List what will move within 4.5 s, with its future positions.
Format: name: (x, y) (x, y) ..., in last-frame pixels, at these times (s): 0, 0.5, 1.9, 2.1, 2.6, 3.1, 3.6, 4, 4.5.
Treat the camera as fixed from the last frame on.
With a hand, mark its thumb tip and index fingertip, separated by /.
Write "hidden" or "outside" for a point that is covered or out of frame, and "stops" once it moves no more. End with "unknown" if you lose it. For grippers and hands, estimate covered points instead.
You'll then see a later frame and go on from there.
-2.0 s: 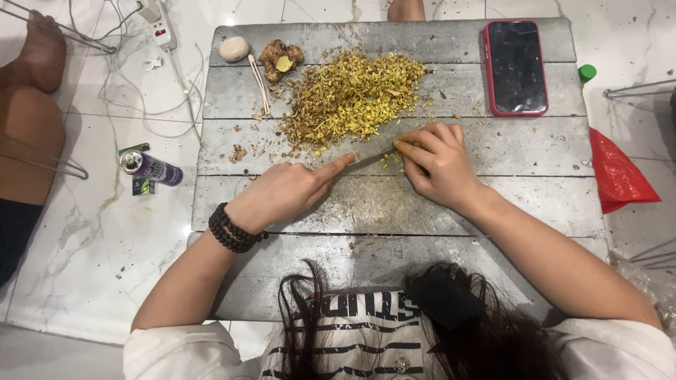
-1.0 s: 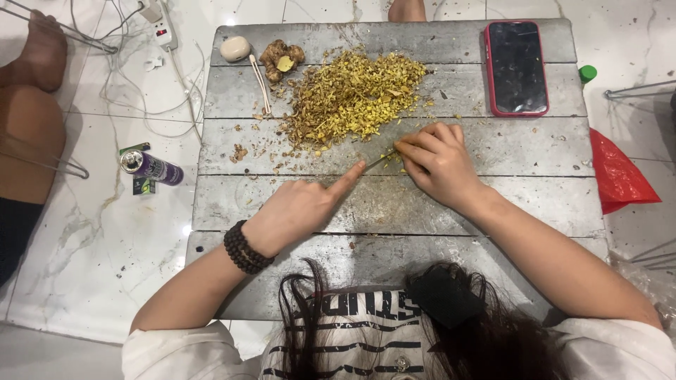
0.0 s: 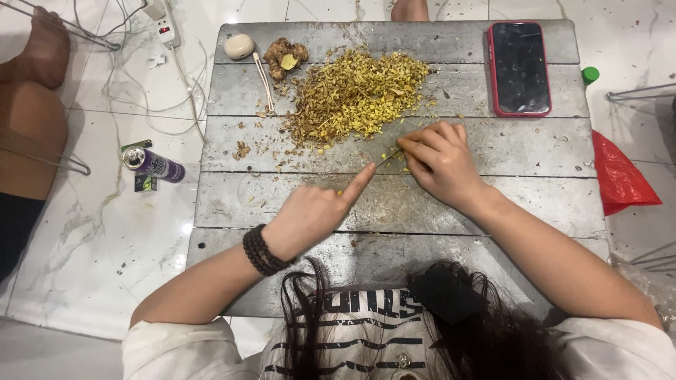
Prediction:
right hand: (407, 151)/(400, 145) (407, 151)/(399, 145) (407, 152)/(400, 148) (408, 153)/(400, 149) (416, 148)/(404, 146) (420, 149)/(411, 151) (416, 152)/(408, 154) (420, 151)/(411, 152) (424, 148)/(415, 146)

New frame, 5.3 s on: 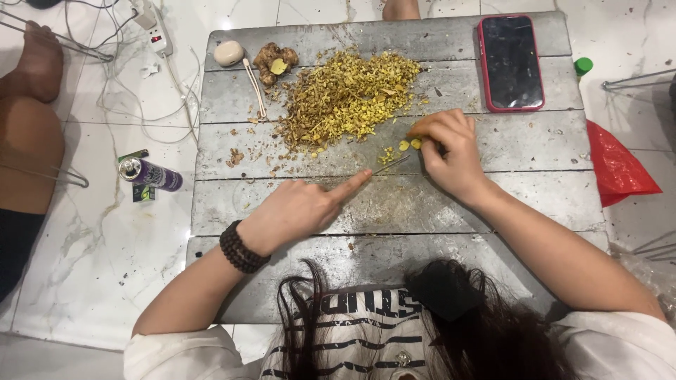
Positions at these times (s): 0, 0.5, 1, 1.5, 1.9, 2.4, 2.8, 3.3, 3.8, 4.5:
small knife with yellow handle: (372, 173) (366, 174) (369, 172) (371, 173) (374, 178) (373, 172) (376, 173) (376, 174) (373, 168) (349, 143)
left hand: (336, 199)/(364, 172) (333, 202)/(357, 174) (329, 205)/(359, 173) (329, 204)/(362, 174) (335, 207)/(369, 178) (334, 200)/(364, 176) (334, 201)/(366, 176) (332, 201)/(369, 174) (336, 192)/(363, 168) (316, 177)/(337, 149)
right hand: (426, 137)/(409, 139) (407, 155)/(399, 156) (410, 156)/(399, 158) (409, 156)/(400, 159) (409, 161)/(400, 163) (411, 155)/(401, 155) (410, 158)/(403, 161) (408, 159)/(402, 161) (408, 148)/(401, 142) (405, 147)/(405, 145)

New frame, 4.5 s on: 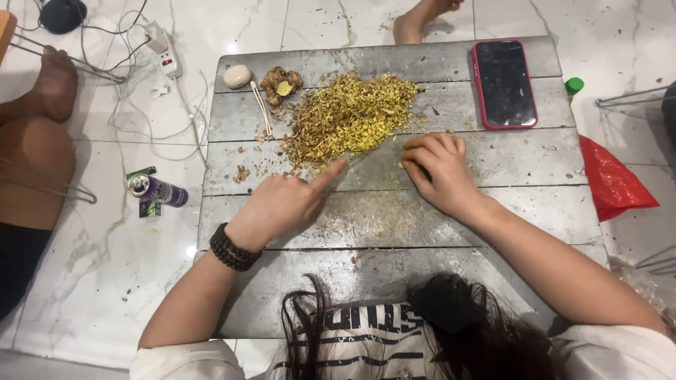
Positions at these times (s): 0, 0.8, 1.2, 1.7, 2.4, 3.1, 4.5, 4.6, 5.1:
small knife with yellow handle: (352, 160) (351, 157) (361, 160) (388, 200) (391, 204) (363, 171) (359, 167) (356, 162) (356, 171)
small yellow ginger piece: hidden hidden (400, 169) (386, 189) (389, 188) (392, 186) (421, 145) (419, 148) (415, 151)
left hand: (320, 192)/(340, 166) (331, 190)/(354, 155) (348, 183)/(358, 150) (377, 213)/(388, 173) (376, 218)/(389, 183) (352, 194)/(361, 166) (342, 196)/(361, 164) (332, 191)/(349, 169) (337, 194)/(348, 178)
right hand: (405, 164)/(405, 162) (404, 167)/(408, 168) (399, 168)/(400, 161) (390, 192)/(388, 167) (389, 193)/(383, 170) (394, 189)/(393, 184) (422, 144)/(423, 132) (418, 149)/(419, 139) (420, 154)/(419, 147)

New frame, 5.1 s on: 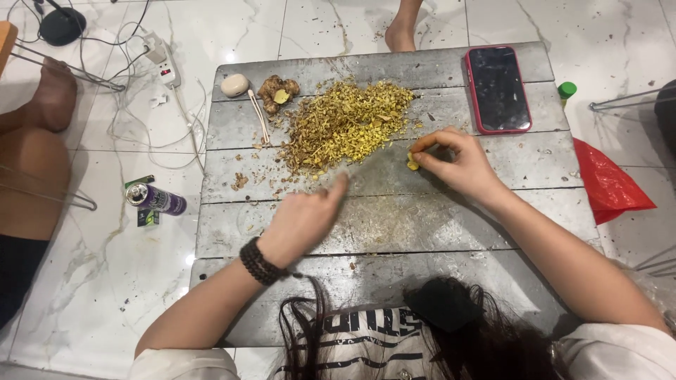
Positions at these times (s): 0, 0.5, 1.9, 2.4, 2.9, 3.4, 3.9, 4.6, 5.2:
small knife with yellow handle: (352, 176) (346, 170) (337, 164) (346, 165) (344, 176) (342, 165) (353, 184) stops
round yellow ginger slice: (413, 164) (385, 178) (382, 170) (385, 177) (393, 190) stops
left hand: (334, 199)/(345, 183) (328, 192)/(341, 163) (316, 190)/(329, 164) (328, 191)/(343, 167) (328, 203)/(330, 193) (331, 192)/(330, 186) (342, 201)/(334, 203) (346, 196)/(336, 204) (334, 214)/(348, 191)
right hand: (416, 159)/(414, 151) (390, 181)/(390, 177) (390, 184)/(387, 177) (389, 188)/(387, 184) (408, 164)/(411, 147) (389, 179)/(387, 154) (397, 172)/(390, 144) stops

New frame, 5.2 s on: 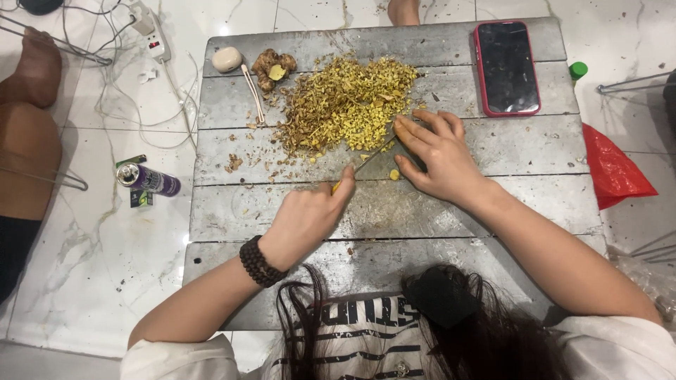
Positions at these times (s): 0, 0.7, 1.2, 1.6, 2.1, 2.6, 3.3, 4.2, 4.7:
small knife with yellow handle: (358, 169) (351, 160) (349, 146) (348, 142) (345, 145) (358, 154) (364, 164) (355, 159) (352, 163)
left hand: (334, 199)/(349, 175) (328, 181)/(316, 176) (315, 158)/(324, 139) (306, 174)/(329, 131) (301, 172)/(330, 124) (316, 185)/(353, 149) (340, 199)/(363, 159) (320, 187)/(347, 145) (310, 190)/(341, 143)
right hand: (398, 158)/(393, 128) (401, 158)/(397, 129) (399, 161)/(395, 130) (397, 161)/(395, 127) (398, 160)/(395, 125) (397, 161)/(396, 128) (400, 159)/(396, 131) (409, 146)/(398, 132) (412, 154)/(410, 140)

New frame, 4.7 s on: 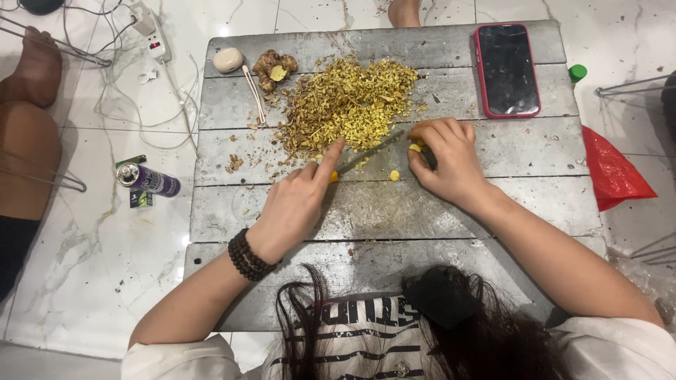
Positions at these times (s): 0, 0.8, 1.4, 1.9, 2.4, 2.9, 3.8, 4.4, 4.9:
small knife with yellow handle: (353, 164) (345, 147) (347, 147) (354, 154) (355, 152) (363, 160) (355, 149) (356, 152) (363, 153)
left hand: (310, 190)/(341, 144) (305, 171)/(337, 134) (306, 177)/(335, 137) (318, 197)/(350, 146) (317, 189)/(349, 143) (339, 194)/(362, 156) (316, 176)/(349, 143) (321, 185)/(347, 148) (333, 190)/(360, 148)
right hand: (412, 155)/(410, 141) (394, 151)/(386, 129) (393, 153)/(386, 128) (392, 158)/(386, 132) (396, 157)/(389, 133) (401, 149)/(390, 135) (400, 139)/(391, 132) (401, 144)/(388, 133) (406, 140)/(397, 132)

